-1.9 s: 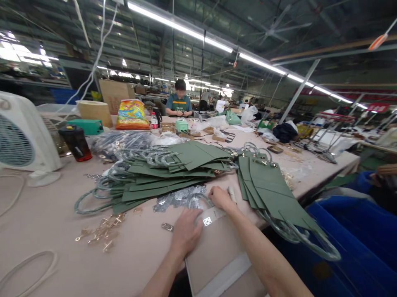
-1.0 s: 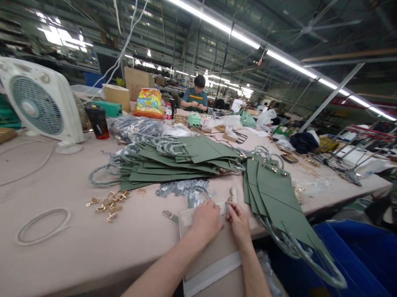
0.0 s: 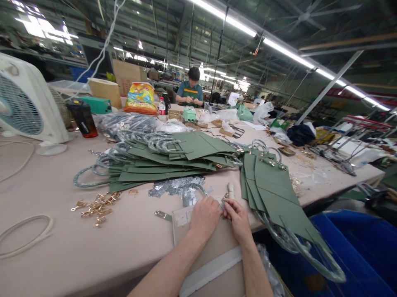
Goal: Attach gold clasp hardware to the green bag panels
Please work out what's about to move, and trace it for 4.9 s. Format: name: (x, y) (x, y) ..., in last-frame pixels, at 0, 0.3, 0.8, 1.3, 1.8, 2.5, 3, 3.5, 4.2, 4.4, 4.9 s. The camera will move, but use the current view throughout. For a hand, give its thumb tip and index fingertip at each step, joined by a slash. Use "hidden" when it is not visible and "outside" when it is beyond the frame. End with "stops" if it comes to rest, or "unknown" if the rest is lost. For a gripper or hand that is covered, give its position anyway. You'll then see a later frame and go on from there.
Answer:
bag panel with beige backing and handle: (207, 249) (208, 250) (208, 250) (209, 250) (208, 245) (209, 251) (202, 258) (200, 255) stops
small silver backing plate: hidden hidden hidden hidden hidden (227, 198) (225, 206) (208, 208) (185, 218) (188, 217) (179, 226)
left hand: (221, 212)/(218, 209) (222, 215)/(216, 208) (223, 213)/(216, 208) (220, 214)/(216, 207) (220, 217)/(216, 210) (220, 219)/(214, 217) (195, 230)/(197, 220) (182, 235)/(180, 221) (180, 228)/(181, 228) (182, 233)/(182, 220) (182, 234)/(181, 220)
right hand: (226, 204)/(223, 202) (223, 206)/(220, 204) (220, 205)/(218, 205) (218, 205)/(217, 202) (217, 192)/(215, 190) (226, 189)/(225, 187) (227, 202)/(230, 200) (206, 211)/(207, 205) (184, 218)/(186, 213) (188, 216)/(189, 212) (177, 223)/(178, 222)

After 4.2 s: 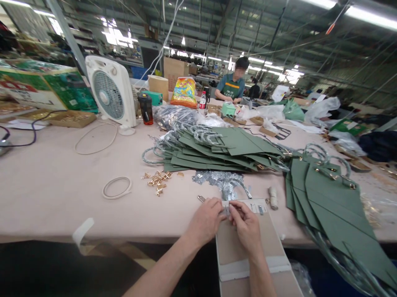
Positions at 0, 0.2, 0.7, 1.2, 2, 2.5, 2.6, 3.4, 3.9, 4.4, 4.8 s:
bag panel with beige backing and handle: (247, 246) (246, 245) (245, 245) (246, 244) (258, 240) (253, 234) stops
beige wrapped hand tool: (273, 198) (273, 198) (273, 198) (273, 198) (272, 194) (286, 197) (287, 198) (281, 210) (276, 211) (270, 203) (266, 200)
small silver backing plate: (226, 208) (229, 208) (220, 213) (220, 212) (220, 210) stops
left hand: (224, 215)/(226, 215) (226, 220)/(226, 209) (226, 221)/(226, 208) (224, 219)/(226, 207) (228, 217)/(236, 209) (268, 225)/(265, 205) (269, 226)/(266, 206) (267, 223)/(264, 207) (266, 222)/(263, 207) (267, 223)/(261, 207) (265, 219)/(256, 196)
right hand: (231, 207)/(230, 203) (235, 206)/(232, 203) (223, 210)/(222, 209) (223, 209)/(223, 209) (271, 195)/(277, 191) (288, 197)/(288, 193) (293, 198)/(291, 194) (306, 202)/(294, 206) (300, 205)/(288, 210) (283, 192)/(274, 199) (278, 189)/(269, 198)

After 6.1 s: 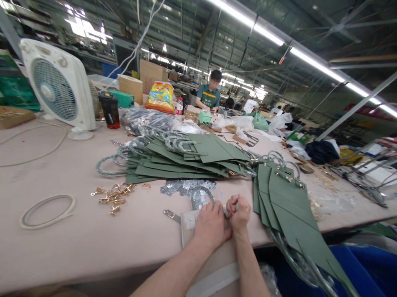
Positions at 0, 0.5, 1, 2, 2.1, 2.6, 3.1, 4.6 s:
beige wrapped hand tool: (231, 210) (233, 211) (238, 221) (237, 207) (241, 205) (240, 222) (241, 223) (225, 222)
left hand: (232, 229)/(224, 207) (233, 228)/(223, 205) (228, 231)/(224, 204) (230, 231)/(223, 209) (230, 231)/(224, 209) (230, 234)/(224, 208) (205, 223)/(215, 213) (208, 222)/(211, 217)
right hand: (246, 195)/(241, 205) (244, 197)/(240, 208) (253, 211)/(244, 218) (248, 193)/(241, 202) (250, 193)/(243, 203) (258, 210)/(250, 218) (259, 213)/(249, 219) (245, 214)/(234, 222)

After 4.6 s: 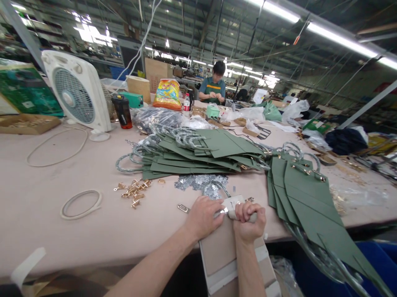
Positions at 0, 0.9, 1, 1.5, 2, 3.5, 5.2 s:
beige wrapped hand tool: (241, 215) (234, 210) (232, 209) (232, 205) (228, 198) (234, 216) hidden
left hand: (223, 215)/(226, 211) (222, 214)/(224, 212) (223, 215)/(223, 212) (224, 217)/(225, 208) (223, 215)/(225, 209) (226, 223)/(224, 209) (224, 225)/(221, 211)
right hand: (262, 208)/(250, 215) (249, 202)/(239, 211) (245, 197)/(236, 208) (246, 191)/(238, 202) (230, 180)/(227, 191) (247, 204)/(241, 215) unknown

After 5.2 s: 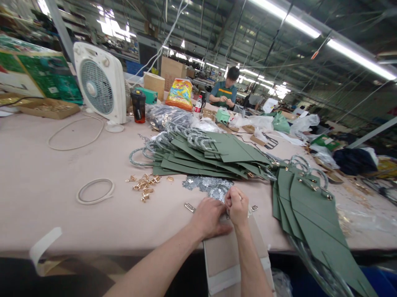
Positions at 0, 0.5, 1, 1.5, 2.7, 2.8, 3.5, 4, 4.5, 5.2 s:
bag panel with beige backing and handle: (233, 251) (233, 251) (234, 249) (235, 248) (237, 259) (236, 259) (237, 256) (235, 257) (235, 255) (235, 253)
beige wrapped hand tool: hidden (235, 213) (235, 211) (236, 216) (240, 233) (235, 233) (217, 224) (227, 217) (215, 210) (214, 220)
left hand: (230, 230)/(228, 216) (232, 231)/(228, 215) (232, 229)/(227, 216) (233, 230)/(229, 214) (210, 222)/(215, 211) (209, 222)/(215, 211) (206, 221)/(215, 211) (205, 218)/(215, 211) stops

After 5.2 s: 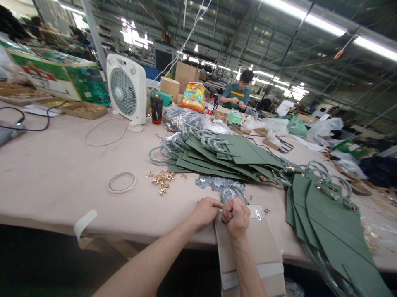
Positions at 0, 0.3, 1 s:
bag panel with beige backing and handle: (247, 251) (251, 252) (256, 247)
beige wrapped hand tool: (228, 216) (230, 216) (299, 205)
right hand: (236, 201)/(232, 215) (236, 203)/(233, 218) (295, 199)/(290, 201)

